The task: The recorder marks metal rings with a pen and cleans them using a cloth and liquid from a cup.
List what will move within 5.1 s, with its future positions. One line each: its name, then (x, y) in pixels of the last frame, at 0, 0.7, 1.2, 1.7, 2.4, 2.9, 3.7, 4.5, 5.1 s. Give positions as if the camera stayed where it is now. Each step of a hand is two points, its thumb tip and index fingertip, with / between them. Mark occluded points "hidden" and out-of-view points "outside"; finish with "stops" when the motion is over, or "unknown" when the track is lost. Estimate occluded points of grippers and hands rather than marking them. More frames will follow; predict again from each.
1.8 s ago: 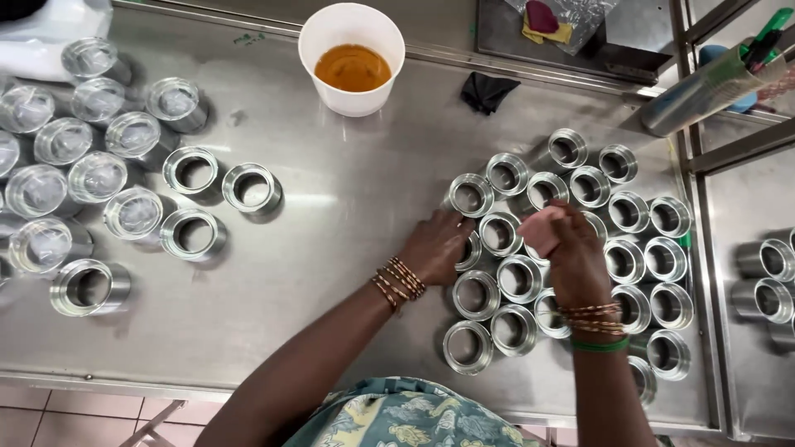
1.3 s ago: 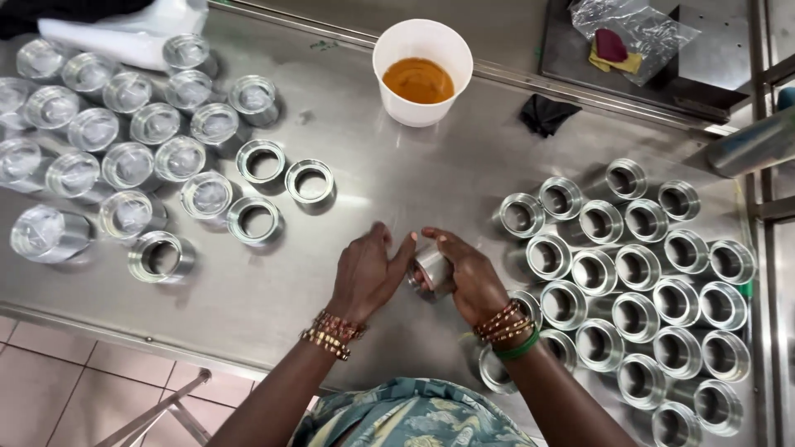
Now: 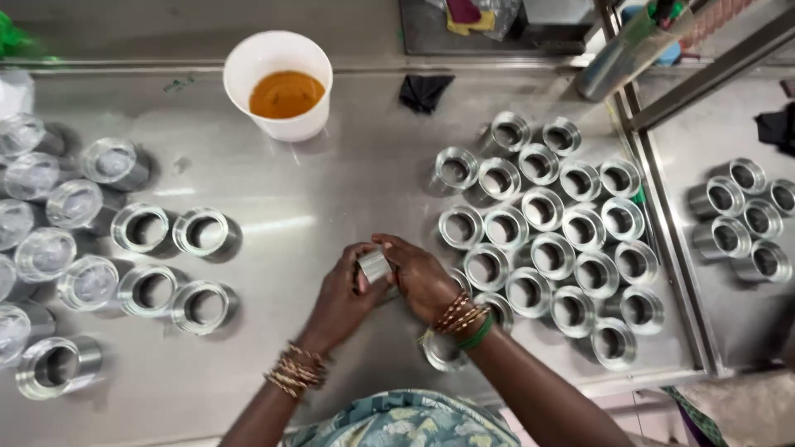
pink sponge cloth: (364, 281) (471, 228) (376, 263) (549, 273) (384, 283) (512, 240) (430, 274) (466, 240) (491, 216)
metal ring: (375, 267) (244, 200) stops
metal ring: (461, 227) (451, 223) (394, 253) (236, 252) stops
metal ring: (437, 293) (437, 293) (439, 289) (440, 285) (397, 275) (277, 162) stops
metal ring: (456, 168) (456, 168) (456, 168) (456, 168) (456, 168) (454, 167) (400, 275) (304, 222) (304, 222)
metal ring: (486, 266) (486, 266) (486, 266) (486, 266) (486, 266) (486, 266) (486, 266) (458, 274) (321, 292)
left hand: (382, 274)/(366, 245) (419, 255)/(443, 204) (412, 264)/(390, 227) (405, 294)/(424, 249) (400, 280)/(388, 245) (449, 197)/(445, 145) (403, 288)/(386, 245) (442, 299)/(444, 250) (341, 301)/(327, 262)
right hand: (392, 251)/(375, 239) (483, 224)/(479, 199) (407, 229)/(383, 229) (560, 266)/(561, 243) (411, 245)/(390, 239) (527, 238)/(525, 218) (450, 271)/(438, 255) (461, 249)/(443, 239) (487, 218)/(485, 189)

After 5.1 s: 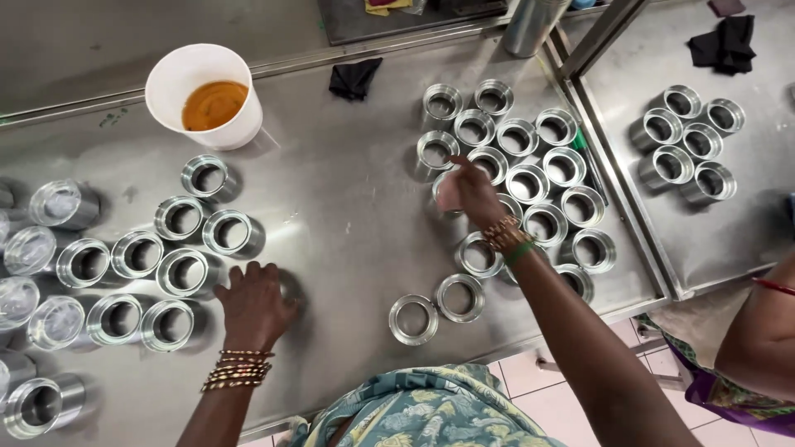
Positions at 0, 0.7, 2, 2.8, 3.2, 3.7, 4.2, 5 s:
pink sponge cloth: (448, 192) hidden (388, 289) (437, 257) (459, 246) (448, 254) (437, 262) (381, 281)
metal ring: (283, 292) (223, 325) stops
metal ring: (447, 192) (351, 277) (235, 272) stops
metal ring: (412, 319) (412, 319) (400, 282) (281, 211) stops
metal ring: (460, 298) (460, 298) (460, 298) (418, 261) (426, 227) (430, 266) (368, 279) (280, 256)
metal ring: (479, 255) (479, 255) (479, 255) (479, 255) (479, 255) (479, 255) (479, 255) (391, 276)
left hand: (313, 298)/(293, 263) (362, 281)/(350, 261) (388, 276)/(383, 268) (377, 290)/(369, 246) (428, 265)/(412, 193) (421, 283)/(424, 245) (379, 297)/(365, 254) (394, 293)/(390, 251)
right hand: (445, 195)/(438, 167) (363, 250)/(345, 249) (405, 249)/(387, 246) (453, 244)/(438, 232) (476, 229)/(463, 220) (430, 241)/(415, 231) (450, 247)/(435, 235) (399, 246)/(384, 241)

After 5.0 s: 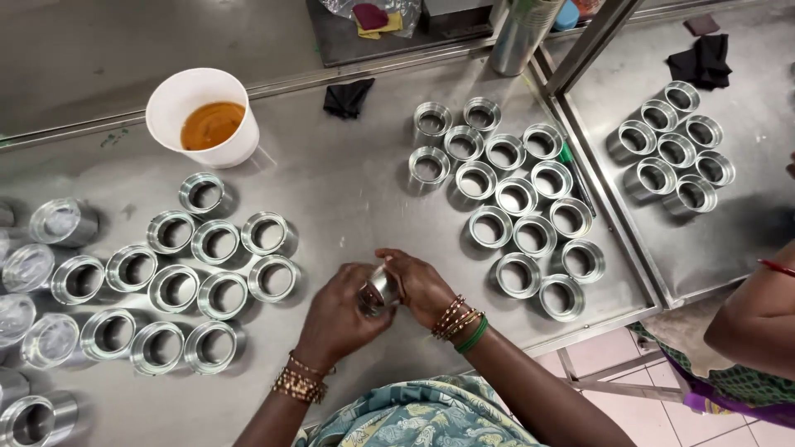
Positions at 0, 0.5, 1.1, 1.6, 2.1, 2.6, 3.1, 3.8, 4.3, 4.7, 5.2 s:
pink sponge cloth: (373, 296) (416, 251) (384, 253) (387, 297) (451, 148) (360, 237) (389, 272) (354, 313) (427, 214) (388, 263) (365, 296)
metal ring: (170, 232) (170, 232) (170, 232) (170, 232) (170, 232) (129, 208) (124, 219) stops
metal ring: (174, 288) (174, 288) (174, 288) (174, 288) (174, 288) (154, 294) (150, 306) stops
metal ring: (216, 242) (216, 242) (216, 242) (216, 242) (216, 242) (167, 230) (164, 242) stops
metal ring: (265, 233) (265, 233) (265, 233) (265, 233) (265, 233) (210, 209) (209, 216) stops
metal ring: (272, 278) (272, 278) (272, 278) (272, 278) (272, 278) (203, 260) stops
metal ring: (380, 289) (373, 246) (272, 187) stops
metal ring: (429, 165) (429, 165) (369, 259) (396, 281) (324, 245) (260, 237) (248, 238) stops
metal ring: (432, 119) (432, 119) (432, 119) (432, 119) (432, 119) (374, 225) (320, 322) (363, 299) (248, 325) stops
metal ring: (476, 180) (476, 180) (476, 180) (476, 180) (476, 180) (476, 180) (476, 180) (476, 180) (466, 196) (340, 298) (369, 284)
left hand: (385, 307)/(379, 265) (384, 260)/(366, 226) (379, 290)/(349, 235) (385, 277)/(369, 270) (343, 267)/(323, 224) (293, 262)/(256, 212) (349, 331)/(307, 295) (375, 308)/(354, 277) (336, 303)/(304, 263) (358, 322)/(334, 276) (380, 291)/(355, 266)
right hand: (389, 260)/(374, 257) (429, 242)/(419, 223) (398, 244)/(383, 230) (405, 257)/(385, 258) (458, 129)/(449, 120) (368, 220)/(355, 211) (391, 264)/(384, 249) (375, 274)/(358, 274) (430, 197)/(418, 187) (388, 253)/(378, 246) (380, 259)/(362, 259)

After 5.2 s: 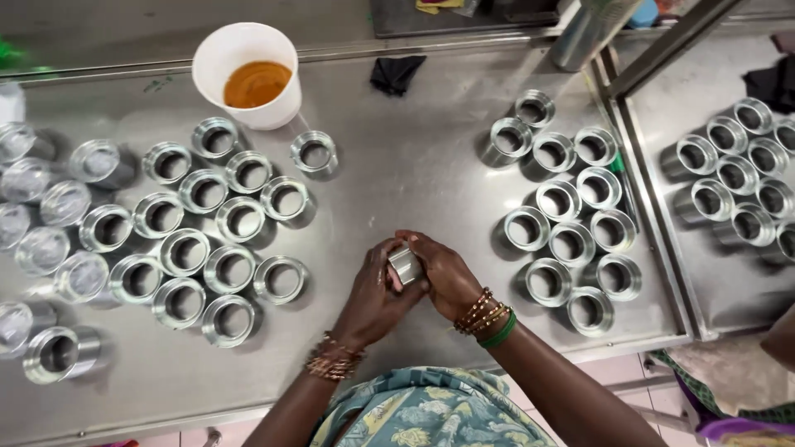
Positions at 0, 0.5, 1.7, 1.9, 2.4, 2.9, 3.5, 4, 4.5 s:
pink sponge cloth: (394, 277) (480, 166) (510, 241) (477, 241) (424, 257) (438, 280) (469, 268) (440, 297) (529, 250)
metal ring: (404, 266) (301, 252) (295, 244) stops
metal ring: (509, 137) (518, 151) (387, 236) (316, 211) (333, 203) stops
metal ring: (527, 228) (527, 228) (520, 232) (519, 233) (411, 270) (418, 284) (322, 291) stops
metal ring: (548, 282) (548, 282) (548, 282) (548, 282) (548, 282) (548, 282) (434, 287) (454, 289) (341, 244)
left hand: (410, 274)/(388, 246) (371, 266)/(352, 215) (391, 260)/(381, 214) (378, 251)/(370, 198) (400, 299)/(416, 264) (428, 304)/(415, 258) (433, 311)/(420, 253) (427, 274)/(405, 281) (406, 275)/(397, 223)
right hand: (415, 242)/(395, 239) (491, 150)/(482, 138) (518, 235)/(507, 215) (487, 228)/(484, 202) (442, 257)/(427, 233) (447, 264)/(434, 252) (476, 259)/(468, 246) (459, 259)/(434, 257) (544, 235)/(530, 224)

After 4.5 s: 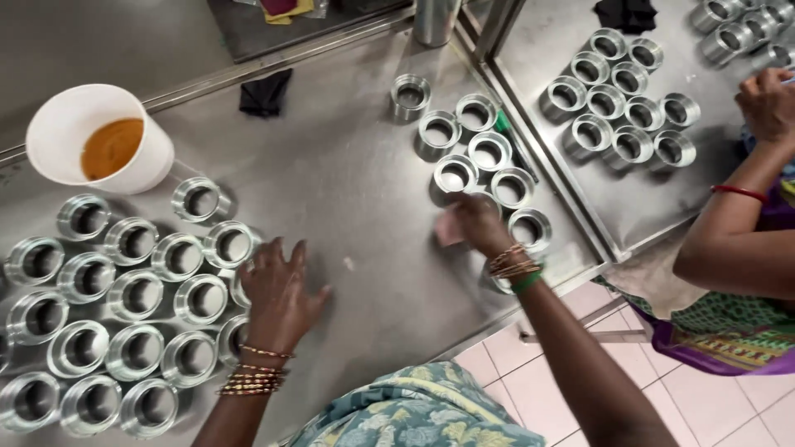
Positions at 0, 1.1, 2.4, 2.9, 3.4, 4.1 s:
pink sponge cloth: (448, 227) (422, 218) (388, 254) (232, 178) (107, 225) (482, 153)
metal ring: (196, 200) (196, 200) (196, 200) (196, 200) (47, 243) hidden
metal ring: (482, 209) (343, 250) (248, 201) (228, 219) (64, 276) hidden
metal ring: (456, 175) (456, 175) (351, 277) (331, 318) (223, 357) hidden
left hand: (332, 291)/(306, 243) (359, 267)/(340, 224) (374, 291)/(349, 261) (344, 340)/(323, 289) (249, 374)/(217, 321) (162, 290)/(113, 264)
right hand: (457, 209)/(442, 202) (436, 203)/(424, 204) (403, 231)/(385, 224) (240, 179)/(226, 153) (110, 229)/(96, 205) (485, 162)/(479, 140)

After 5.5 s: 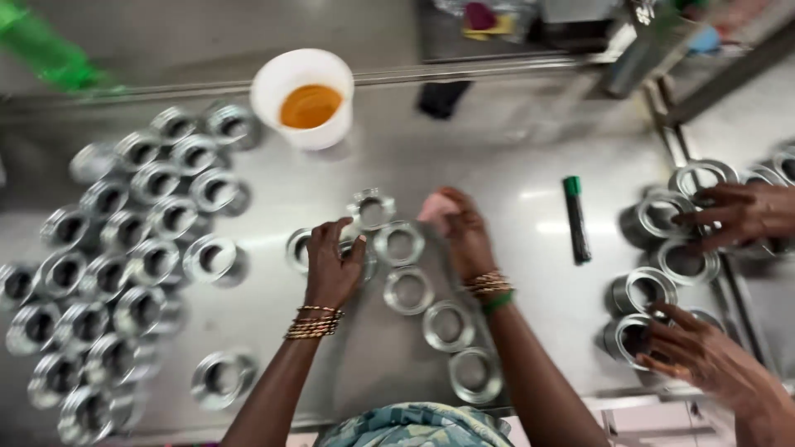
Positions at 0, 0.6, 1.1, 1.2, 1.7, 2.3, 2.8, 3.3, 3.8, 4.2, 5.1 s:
pink sponge cloth: (436, 209) (394, 253) (359, 291) (412, 262) (388, 252) (402, 251) (437, 235) (366, 288) (495, 221) (487, 226) (468, 236)
metal ring: (354, 258) (294, 295) (312, 296) (292, 292) (234, 301) stops
metal ring: (399, 243) (399, 243) (399, 243) (399, 243) (363, 270) (312, 263) (241, 214) stops
metal ring: hidden (362, 210) (362, 210) (362, 210) (362, 210) (362, 210) (363, 225) (372, 275) (258, 172) stops
metal ring: hidden (403, 238) (403, 238) (403, 238) (403, 238) (403, 238) (403, 238) (403, 238) (411, 238) (353, 268) (253, 253)
metal ring: (407, 291) (407, 291) (407, 291) (407, 291) (407, 291) (407, 291) (407, 291) (407, 291) (407, 291) (409, 284) (411, 273)
left hand: (354, 241)/(344, 224) (303, 324)/(303, 275) (334, 303)/(317, 272) (321, 304)/(303, 269) (357, 303)/(350, 252) (329, 279)/(311, 238) (373, 253)/(365, 202) (378, 286)/(361, 252) (397, 256)/(423, 228) (368, 288)/(356, 258) (415, 312)/(419, 261)
right hand: (449, 207)/(441, 190) (324, 270)/(310, 260) (374, 276)/(366, 261) (421, 255)/(408, 241) (390, 244)/(377, 252) (409, 252)/(402, 231) (435, 234)/(429, 223) (384, 253)/(369, 248) (507, 212)/(496, 200) (370, 246)/(356, 241) (478, 229)/(462, 217)

